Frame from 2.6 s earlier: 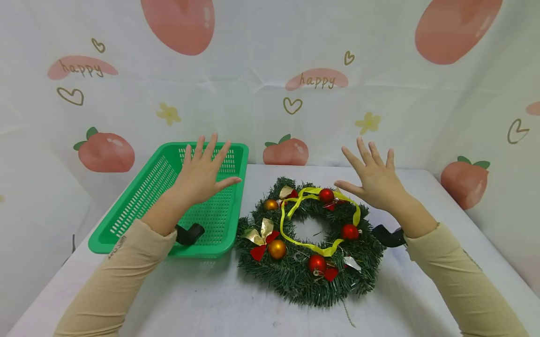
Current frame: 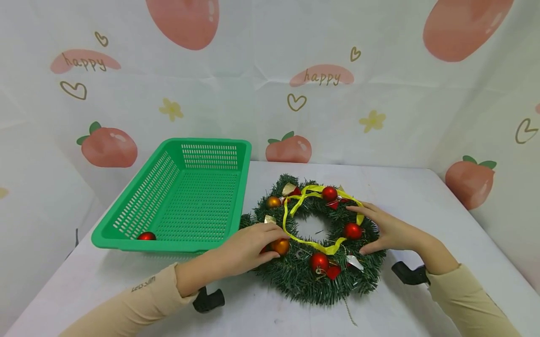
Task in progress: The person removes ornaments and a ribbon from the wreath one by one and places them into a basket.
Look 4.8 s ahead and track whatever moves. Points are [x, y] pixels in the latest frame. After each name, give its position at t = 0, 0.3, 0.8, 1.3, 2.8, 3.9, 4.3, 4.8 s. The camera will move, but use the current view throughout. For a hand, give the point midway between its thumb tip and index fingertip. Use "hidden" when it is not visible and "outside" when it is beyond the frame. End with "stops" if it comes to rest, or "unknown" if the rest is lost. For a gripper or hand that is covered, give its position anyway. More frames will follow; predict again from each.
gold ball ornament: [280, 245] [280, 239] [277, 224] [266, 205] [214, 168] [196, 169] [189, 169] [186, 169]
left hand: [282, 249] [282, 243] [278, 230] [266, 211] [212, 170] [193, 167] [187, 167] [182, 167]

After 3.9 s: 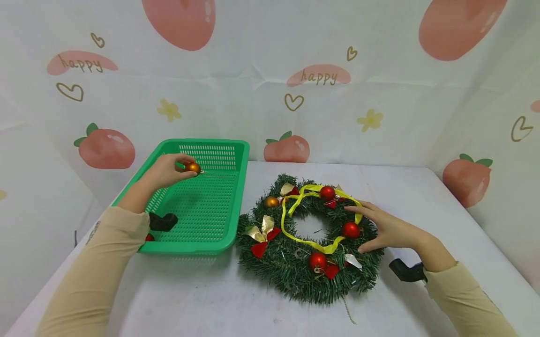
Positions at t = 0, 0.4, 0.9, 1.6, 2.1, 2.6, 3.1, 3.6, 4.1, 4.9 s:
gold ball ornament: [193, 169] [187, 169] [184, 170] [191, 183] stops
left hand: [191, 168] [185, 168] [180, 168] [195, 164] [235, 179] [287, 230] [314, 267] [321, 269] [322, 268] [318, 259]

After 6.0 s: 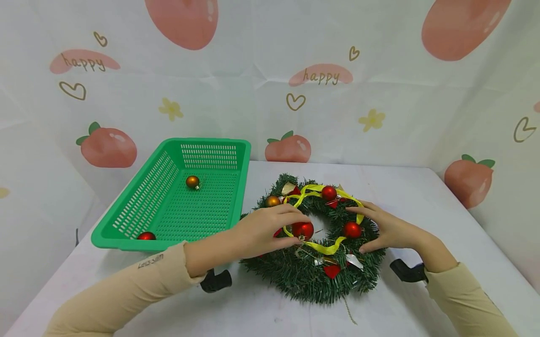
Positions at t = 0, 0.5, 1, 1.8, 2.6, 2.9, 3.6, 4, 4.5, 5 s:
red ball ornament: [303, 229] [286, 203] [267, 180] [242, 163] [230, 162] [227, 162] [216, 161] [212, 163] [208, 167] [207, 172]
left hand: [304, 234] [286, 207] [266, 184] [240, 164] [228, 163] [224, 163] [215, 161] [210, 162] [207, 167] [205, 171]

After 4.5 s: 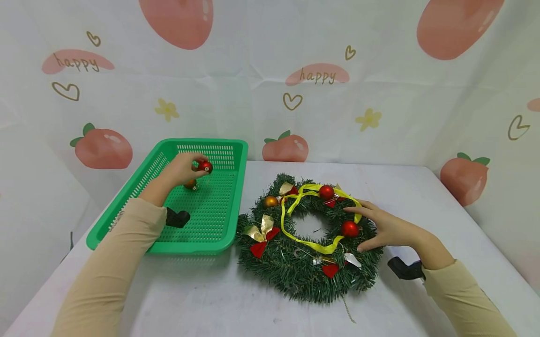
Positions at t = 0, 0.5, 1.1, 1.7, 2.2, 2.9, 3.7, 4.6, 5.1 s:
red ball ornament: [205, 168] [203, 172] [228, 182] stops
left hand: [204, 167] [202, 172] [202, 168] [226, 167] [259, 184] [291, 188] [289, 192] [283, 200] [285, 190]

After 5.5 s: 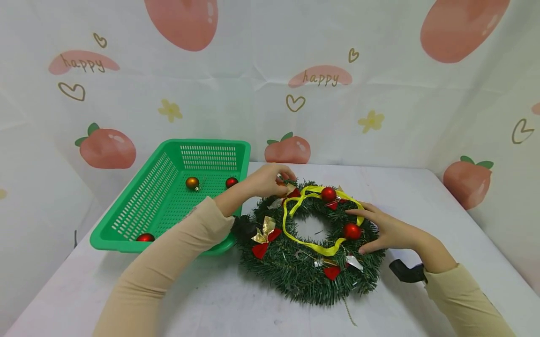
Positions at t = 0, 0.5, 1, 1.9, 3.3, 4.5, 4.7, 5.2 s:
gold ball ornament: [282, 191] [283, 190] [284, 189] [271, 179] [239, 168] [215, 164] stops
left hand: [290, 186] [291, 184] [290, 183] [274, 170] [239, 160] [213, 154] stops

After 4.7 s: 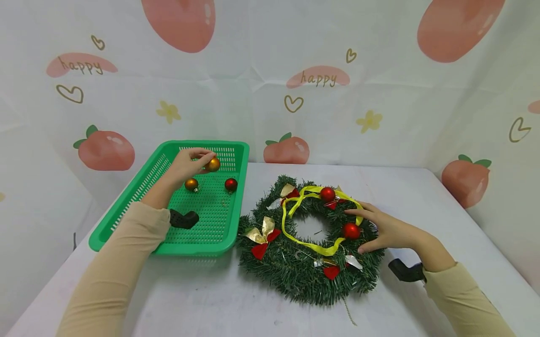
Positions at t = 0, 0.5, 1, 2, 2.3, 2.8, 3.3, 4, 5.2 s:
gold ball ornament: [213, 164] [212, 162] [212, 165] [205, 182] stops
left hand: [210, 154] [211, 158] [210, 162] [230, 160] [255, 174] [306, 216] [338, 233] [354, 229] [353, 233]

